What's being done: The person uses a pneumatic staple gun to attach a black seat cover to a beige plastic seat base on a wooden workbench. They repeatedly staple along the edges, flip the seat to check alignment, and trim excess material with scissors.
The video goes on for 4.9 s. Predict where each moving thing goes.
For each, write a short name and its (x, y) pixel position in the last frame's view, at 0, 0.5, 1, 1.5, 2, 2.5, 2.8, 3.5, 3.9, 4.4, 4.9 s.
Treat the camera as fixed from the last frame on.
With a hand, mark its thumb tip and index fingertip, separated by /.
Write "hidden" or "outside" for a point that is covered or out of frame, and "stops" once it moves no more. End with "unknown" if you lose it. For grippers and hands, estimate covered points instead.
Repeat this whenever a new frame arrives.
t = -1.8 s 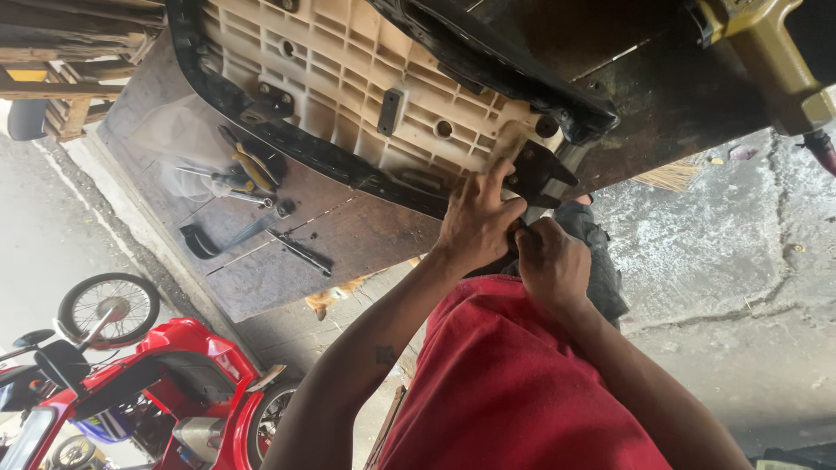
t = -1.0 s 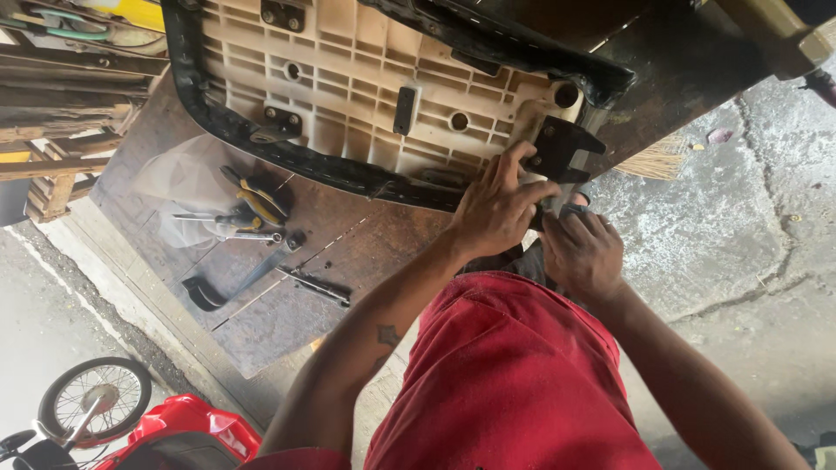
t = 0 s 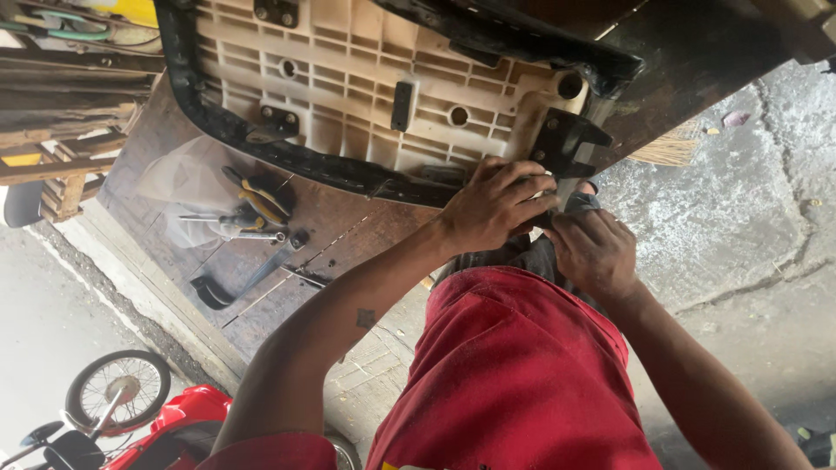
motorcycle seat with black cover and beige base: (387, 91) (386, 95) (385, 97) (385, 100) (387, 104) (394, 114) (398, 113) (406, 120) (418, 117) (430, 126) (425, 114)
yellow pneumatic staple gun: (803, 21) (803, 21) hidden hidden hidden hidden (735, 230) (671, 217) (668, 212) (636, 204) (645, 216)
left hand: (529, 212)/(550, 203) (529, 219)/(548, 214) (532, 220)/(547, 213) (533, 217)/(545, 215) (541, 226)/(556, 219) (537, 232)/(563, 225) (551, 231)/(573, 220) (551, 229)/(573, 221) (560, 225)/(568, 224) (569, 218)/(595, 200) (576, 204)/(600, 176)
right hand: (543, 230)/(557, 221) (543, 228)/(553, 221) (548, 247)/(559, 224) (545, 230)/(556, 230) (753, 89)/(756, 57) (729, 50)/(735, 40) (740, 247)/(733, 255) (683, 262)/(703, 256) (731, 277)/(688, 256) (675, 245)/(701, 249) (699, 241)/(712, 236)

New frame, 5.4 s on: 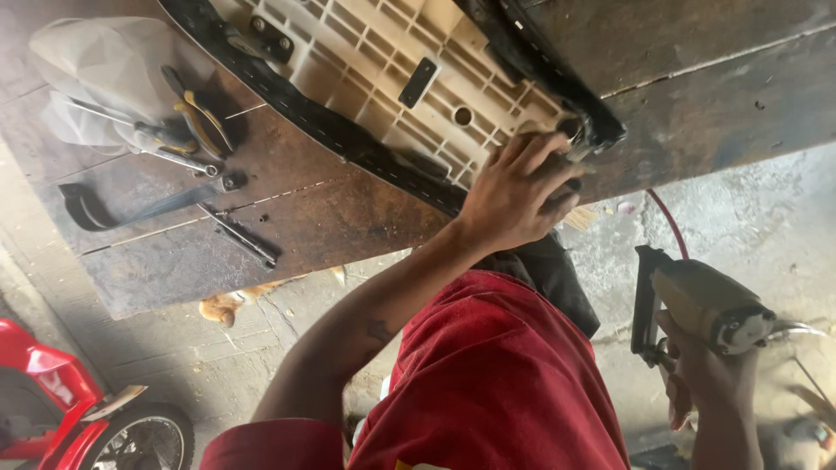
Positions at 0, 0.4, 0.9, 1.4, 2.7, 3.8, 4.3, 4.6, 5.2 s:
motorcycle seat with black cover and beige base: (396, 65) (394, 63) (382, 43) (382, 43) (382, 43) (382, 43) (382, 43) (376, 44) (367, 48)
yellow pneumatic staple gun: (699, 307) (764, 160) outside (796, 146) (768, 280) outside outside outside (811, 66)
left hand: (576, 205)/(577, 170) (582, 161)/(576, 121) (707, 181)/(686, 154) (752, 230)/(692, 251) outside outside (809, 185)/(806, 137) (573, 162)/(563, 136) (556, 162)/(547, 142)
right hand: (666, 316)/(680, 309) (719, 192)/(771, 174) outside (754, 166)/(697, 185) (697, 272)/(677, 268) (825, 127)/(784, 115) (772, 84)/(732, 97) (757, 76)/(791, 66) (568, 150)/(577, 120)

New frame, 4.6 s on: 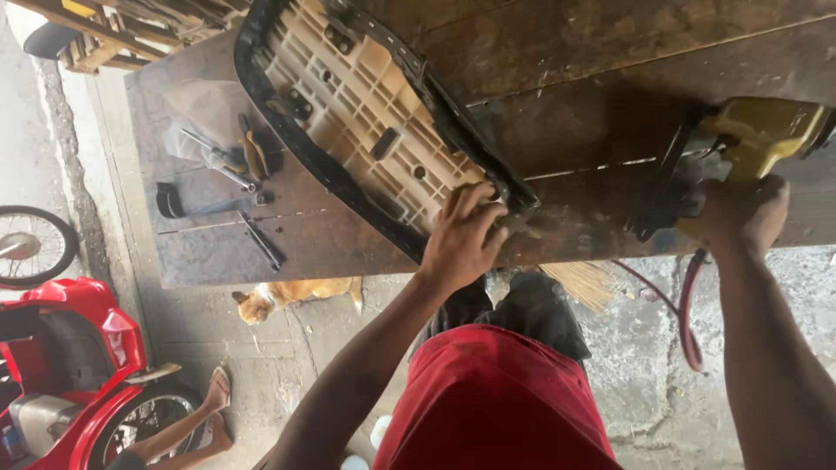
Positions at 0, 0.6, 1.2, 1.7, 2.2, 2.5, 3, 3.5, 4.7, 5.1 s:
motorcycle seat with black cover and beige base: (371, 125) (374, 126) (379, 130) (388, 132) (392, 133) (396, 136) (404, 139) (408, 136) (423, 129) (423, 133)
yellow pneumatic staple gun: (745, 144) (641, 180) (641, 180) (641, 180) (641, 180) (641, 180) (641, 180) (651, 194) (557, 254) (549, 240)
left hand: (509, 230)/(502, 208) (513, 231)/(508, 213) (514, 220)/(513, 189) (520, 222)/(522, 199) (542, 206)/(553, 174) (532, 183)/(544, 181) (536, 180)/(544, 185) (540, 177)/(548, 185) (564, 187)/(574, 181) (565, 183)/(571, 184)
right hand: (710, 185)/(746, 181) (521, 222)/(526, 199) (522, 210)/(528, 198) (529, 199)/(547, 193) (543, 189)/(559, 195) (541, 199)/(546, 191) (553, 198)/(551, 194) (674, 191)/(682, 178) (588, 305)/(610, 299) (581, 294)/(603, 283)

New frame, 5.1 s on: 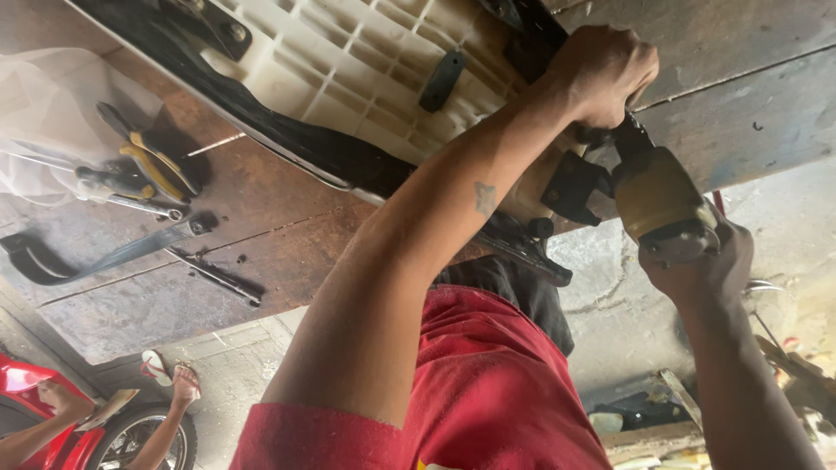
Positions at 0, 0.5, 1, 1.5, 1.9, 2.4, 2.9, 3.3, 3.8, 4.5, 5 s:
motorcycle seat with black cover and beige base: (402, 57) (406, 57) (410, 66) (395, 66) (383, 72) (370, 76) (404, 67) (428, 71) (429, 64) (377, 73) (392, 55)
yellow pneumatic staple gun: (657, 196) (653, 202) (656, 206) (662, 215) (730, 244) (742, 135) (673, 213) (646, 204) (693, 247) (774, 26) (774, 70)
left hand: (604, 96)/(616, 97) (620, 88)/(624, 90) (625, 81)/(622, 87) (615, 90)/(623, 99) (594, 92)/(594, 103) (599, 106)/(592, 108) (616, 97)/(599, 89) (608, 96)/(608, 95) (630, 101)/(617, 88) (596, 160)/(610, 109) (383, 218)/(354, 191)
right hand: (644, 232)/(672, 215) (642, 226)/(676, 187) (636, 233)/(685, 189) (656, 264)/(696, 204) (711, 272)/(738, 269) (732, 158)/(767, 128) (662, 231)/(700, 180) (627, 241)/(679, 179) (678, 261)/(727, 223) (726, 66)/(791, 14) (639, 36)/(657, 6)

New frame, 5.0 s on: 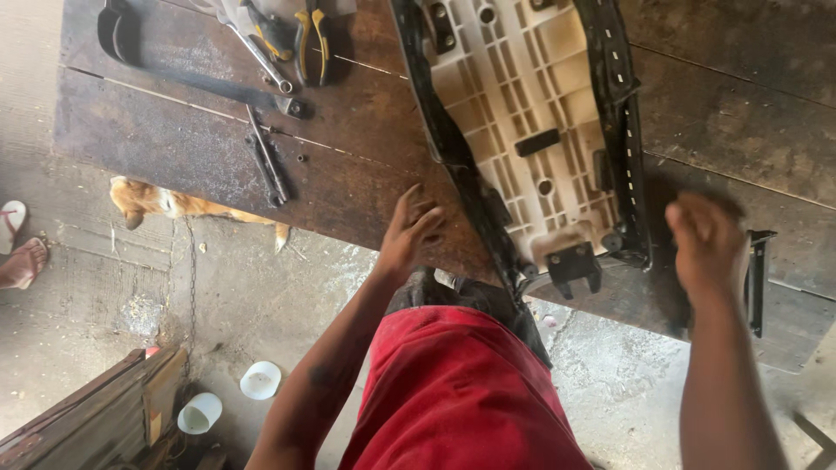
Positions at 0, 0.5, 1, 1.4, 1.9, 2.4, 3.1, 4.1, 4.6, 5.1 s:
motorcycle seat with black cover and beige base: (529, 115) (547, 124) (564, 125) (597, 83) (681, 104) (600, 119) (587, 112) (548, 137) (532, 132) (535, 147)
left hand: (442, 211)/(424, 182) (490, 211)/(476, 171) (499, 201)/(495, 163) (584, 234)/(575, 143) (558, 192)/(565, 165) (524, 136)/(469, 84) (453, 155)/(449, 134) (485, 236)/(488, 192) (500, 220)/(521, 197) (466, 164)/(410, 164)
right hand: (673, 208)/(683, 202) (646, 118)/(643, 120) (657, 144)/(665, 157) (663, 175)/(693, 143) (784, 219)/(787, 219) (606, 202)/(610, 229) (463, 248)/(468, 196) (445, 247)/(476, 200) (525, 271)/(550, 273) (522, 221)/(537, 249)

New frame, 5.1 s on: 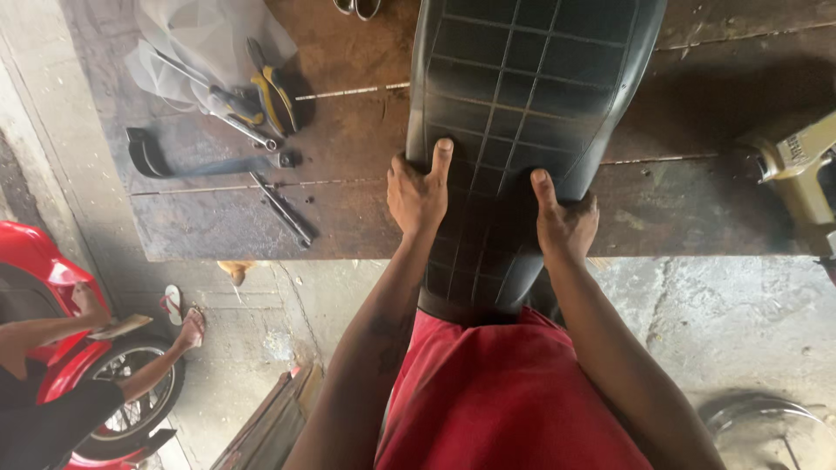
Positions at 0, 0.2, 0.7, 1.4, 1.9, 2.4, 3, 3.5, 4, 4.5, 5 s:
motorcycle seat with black cover and beige base: (520, 91) (527, 96) (545, 106) (544, 106) (546, 106) (585, 54) (541, 95) (558, 71) (548, 67) (559, 95) (592, 100)
left hand: (450, 143)/(407, 160) (445, 138)/(418, 166) (440, 143)/(420, 177) (436, 141)/(434, 182) (439, 145)/(433, 195) (477, 178)/(400, 131) (380, 111)/(384, 107) (444, 131)/(394, 137) (547, 217)/(517, 194) (493, 216)/(482, 210) (301, 203)/(285, 196)
right hand: (535, 175)/(573, 193) (536, 171)/(567, 190) (574, 172)/(590, 210) (579, 174)/(590, 223) (586, 179)/(592, 223) (636, 163)/(578, 108) (679, 212)/(557, 187) (635, 179)/(536, 161) (594, 101)/(541, 85) (617, 180)/(581, 176) (610, 269)/(614, 257)

